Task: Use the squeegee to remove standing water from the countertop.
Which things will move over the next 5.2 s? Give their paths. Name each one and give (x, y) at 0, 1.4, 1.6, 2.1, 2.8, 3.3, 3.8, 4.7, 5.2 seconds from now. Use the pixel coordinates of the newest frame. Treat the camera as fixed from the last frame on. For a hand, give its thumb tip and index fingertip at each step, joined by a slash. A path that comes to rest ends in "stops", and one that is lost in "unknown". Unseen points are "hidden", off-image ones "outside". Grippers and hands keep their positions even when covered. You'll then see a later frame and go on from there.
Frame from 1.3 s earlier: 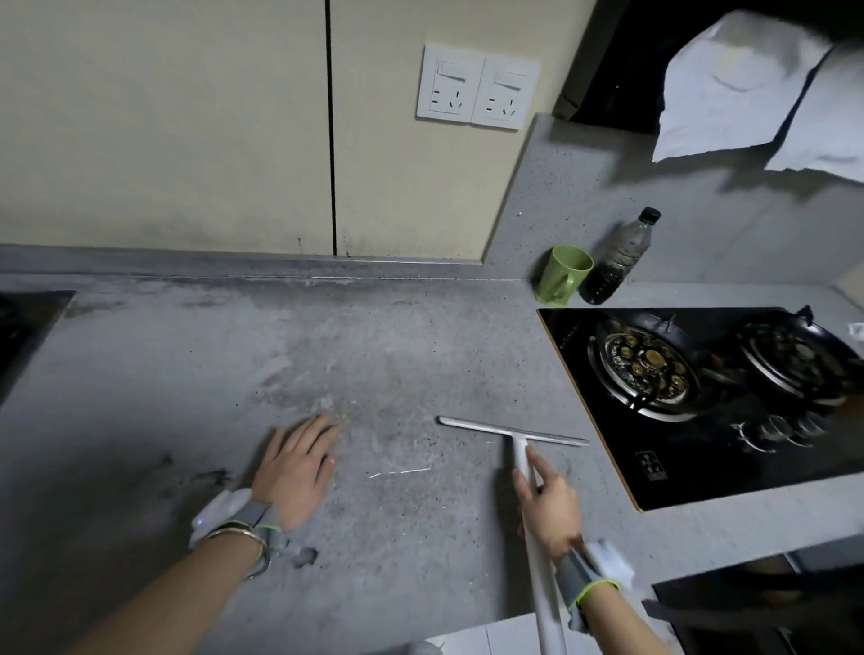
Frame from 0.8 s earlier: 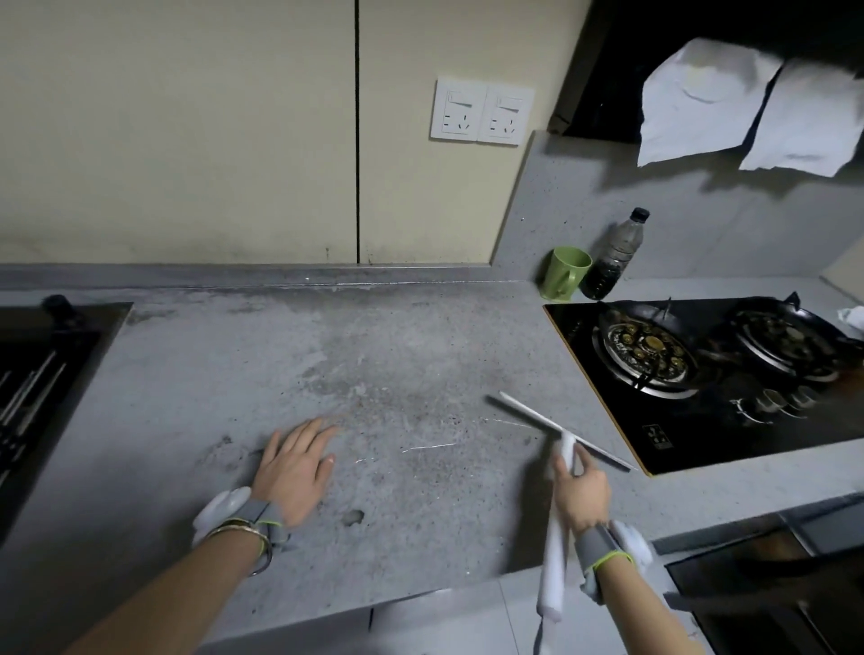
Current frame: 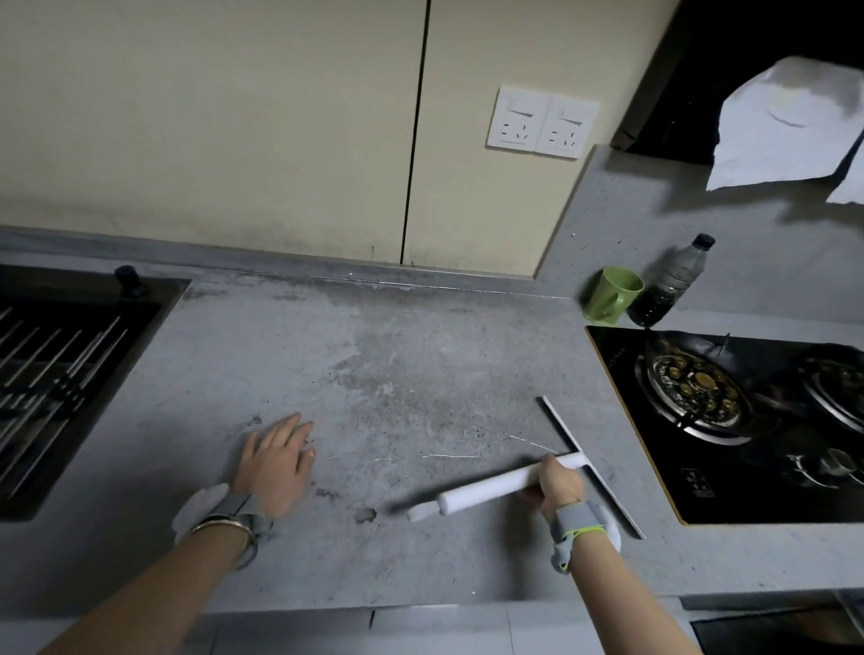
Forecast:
white squeegee: (532, 475) (172, 460) (147, 461) (21, 455) (7, 414) (315, 471) (289, 492) outside outside
left hand: (312, 440)/(311, 411) outside outside outside outside/(2, 438) (108, 481)/(145, 446) (90, 480)/(128, 447) outside outside
right hand: (539, 459)/(543, 472) (180, 446)/(197, 460) (154, 447)/(170, 464) (35, 437)/(49, 453) (26, 394)/(16, 403) (325, 452)/(330, 471) (297, 472)/(307, 492) outside outside

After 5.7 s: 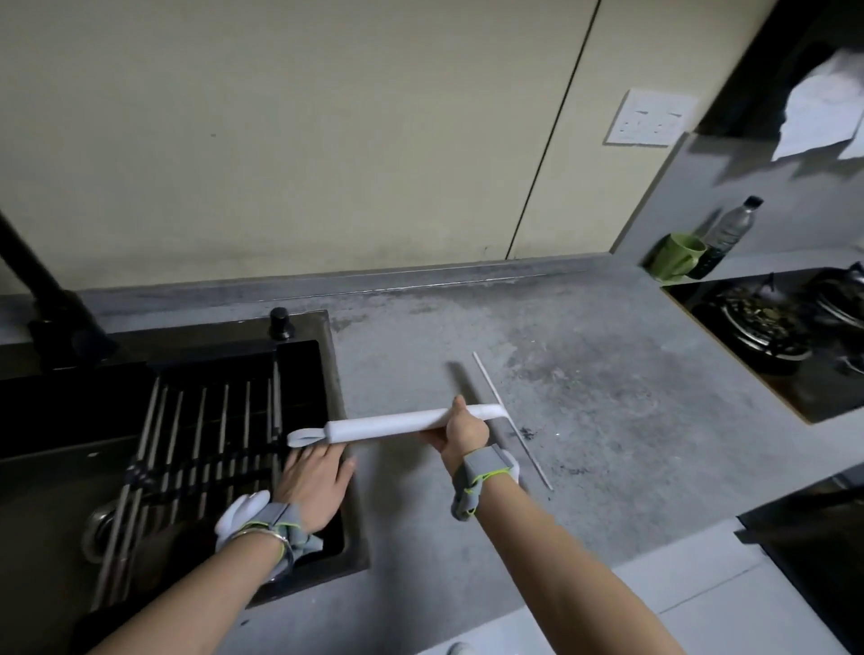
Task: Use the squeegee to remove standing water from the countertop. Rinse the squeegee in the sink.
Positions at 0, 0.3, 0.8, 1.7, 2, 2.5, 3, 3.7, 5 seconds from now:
white squeegee: (436, 419) (542, 391) (661, 389) (564, 425) (474, 451) (335, 465) (208, 454) (233, 386) (271, 370)
left hand: (348, 449)/(345, 426) (437, 414)/(432, 387) (479, 407)/(471, 383) (400, 431)/(388, 410) (313, 453)/(309, 424) (174, 494)/(175, 463) (116, 484)/(114, 448) (61, 345)/(10, 295) (76, 349)/(40, 316)
right hand: (445, 399)/(440, 413) (552, 369)/(542, 387) (678, 366)/(661, 388) (577, 408)/(577, 421) (490, 431)/(486, 443) (359, 447)/(354, 451) (234, 426)/(228, 446) (225, 346)/(206, 365) (228, 340)/(239, 353)

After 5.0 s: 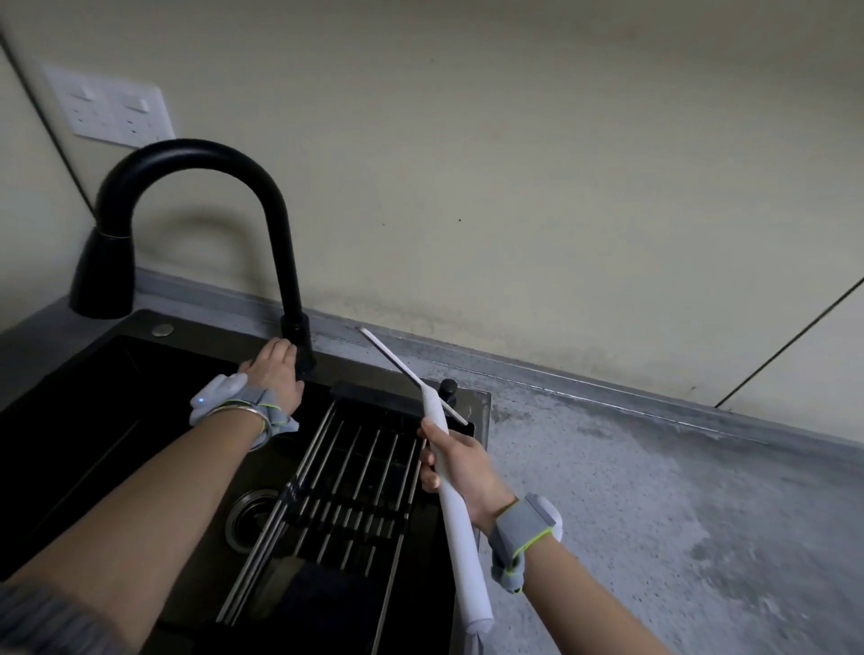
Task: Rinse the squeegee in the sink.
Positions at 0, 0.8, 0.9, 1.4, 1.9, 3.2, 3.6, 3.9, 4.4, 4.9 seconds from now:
white squeegee: (445, 466) (330, 477) (286, 476) (258, 449) (276, 444) (36, 420) outside outside (73, 443) (122, 428)
black faucet lever: (298, 354) (277, 350) (277, 350) (266, 348) (276, 356) (285, 367) stops
left hand: (301, 373)/(289, 336) (236, 410)/(227, 367) (195, 414)/(192, 376) (260, 367)/(273, 328) (267, 380)/(278, 344) outside outside outside outside (12, 451)/(36, 447)
right hand: (419, 420)/(422, 435) (315, 434)/(317, 453) (279, 435)/(279, 461) (261, 419)/(245, 449) (273, 417)/(264, 443) (24, 400)/(16, 427) outside outside (71, 487)/(85, 430) (126, 458)/(133, 415)

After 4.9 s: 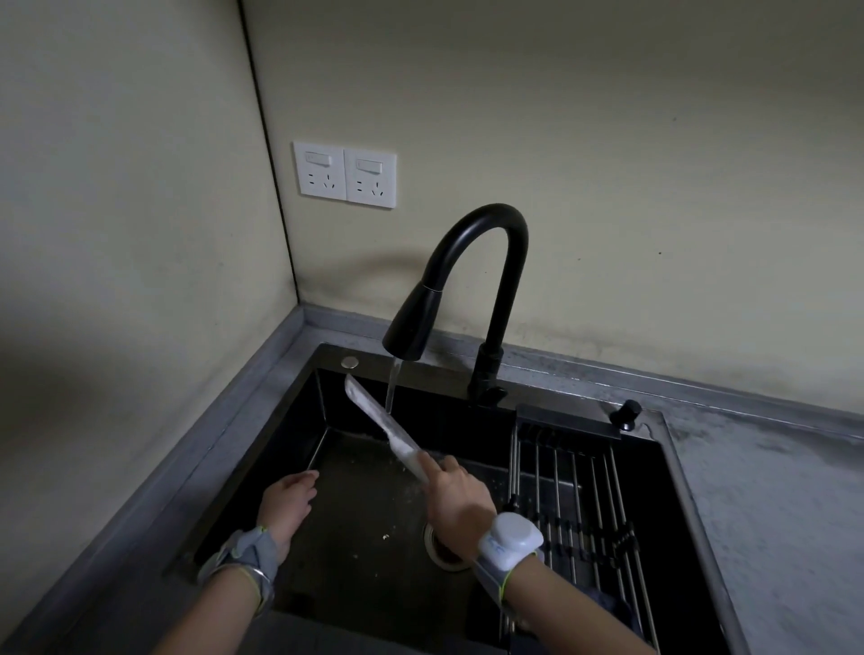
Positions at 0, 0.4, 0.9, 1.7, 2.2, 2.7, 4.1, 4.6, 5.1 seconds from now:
white squeegee: (412, 456) (439, 453) (514, 439) (679, 443) (680, 449) (662, 481) (398, 439) (355, 320) (421, 300)
black faucet lever: (489, 394) (489, 394) (489, 394) (495, 376) (495, 383) stops
left hand: (310, 480)/(315, 475) (341, 475)/(345, 471) (458, 422)/(464, 426) (504, 376)/(505, 381) (468, 415)/(470, 415) (412, 452)/(420, 450) (239, 445)/(256, 444) (269, 375)/(281, 377) (290, 352)/(301, 356)
right hand: (426, 484)/(415, 444) (459, 474)/(446, 437) (524, 462)/(522, 425) (681, 424)/(674, 423) (683, 443)/(671, 432) (664, 476)/(654, 467) (392, 446)/(372, 431) (343, 330)/(352, 329) (401, 303)/(411, 313)

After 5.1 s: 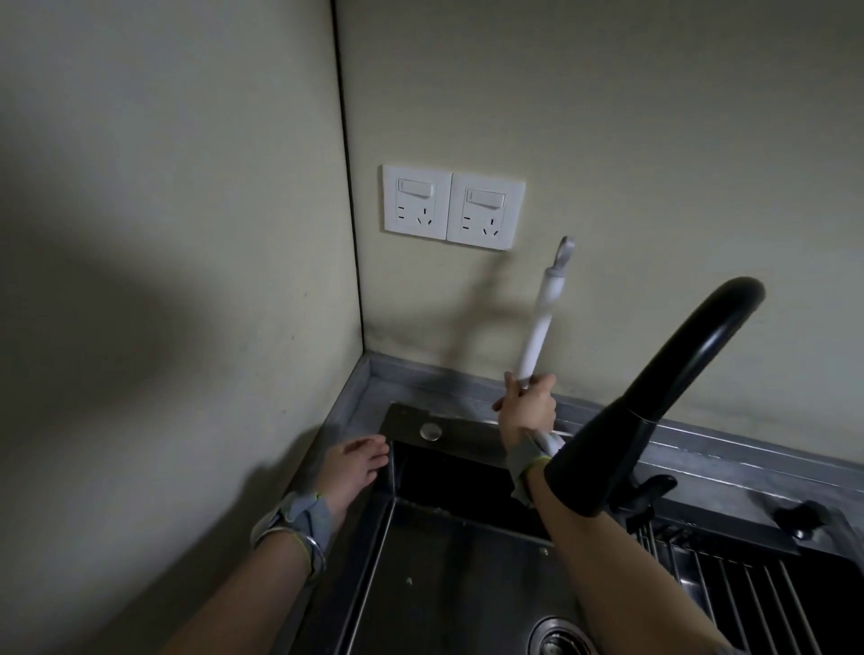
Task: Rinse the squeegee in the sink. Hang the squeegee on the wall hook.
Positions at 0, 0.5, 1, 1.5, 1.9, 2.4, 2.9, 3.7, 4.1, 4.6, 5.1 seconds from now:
white squeegee: (528, 362) (534, 369) (529, 388) (536, 382) (536, 382) (536, 382) (536, 382) (536, 382) (536, 382) hidden hidden
left hand: (376, 442)/(386, 442) (386, 446)/(398, 446) (414, 488)/(422, 484) (486, 652)/(500, 644) outside outside outside outside unknown
right hand: (513, 372)/(525, 386) (518, 381)/(534, 391) (511, 439)/(513, 456) (634, 628)/(657, 615) outside outside outside outside unknown

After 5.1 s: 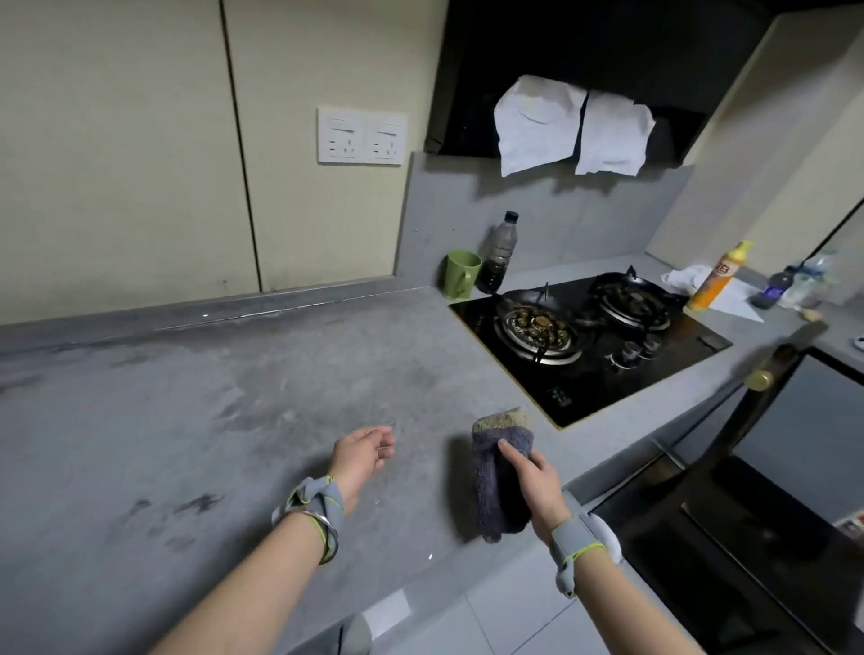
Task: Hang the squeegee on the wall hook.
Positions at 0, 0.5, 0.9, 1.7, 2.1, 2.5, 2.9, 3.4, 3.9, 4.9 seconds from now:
purple-gray cleaning cloth: (501, 475) (514, 439) (515, 424) (515, 424) (515, 424) (515, 424) (515, 424) (515, 424) hidden hidden
green mug: (460, 274) (460, 274) (460, 274) (460, 273) (464, 267) (484, 260) (550, 272) (658, 290) (724, 288) (744, 306)
clear bottle of dark liquid with black cap: (497, 254) (497, 254) (497, 254) (499, 250) (502, 249) (544, 234) (620, 247) (737, 261) (792, 271) (793, 305)
left hand: (374, 435)/(386, 434) (426, 370)/(438, 367) (454, 336)/(464, 335) (462, 271)/(462, 282) (466, 274)/(476, 272) (488, 267)/(499, 264) (553, 278)/(566, 277) (660, 288)/(673, 291) (724, 289)/(735, 289) (743, 310)/(755, 310)
right hand: (495, 443)/(496, 447) (517, 407)/(521, 418) (542, 324)/(545, 326) (496, 254)/(506, 243) (497, 248)/(502, 244) (542, 228)/(538, 228) (620, 240)/(614, 238) (731, 256)/(731, 252) (785, 270)/(787, 261) (788, 308)/(801, 296)

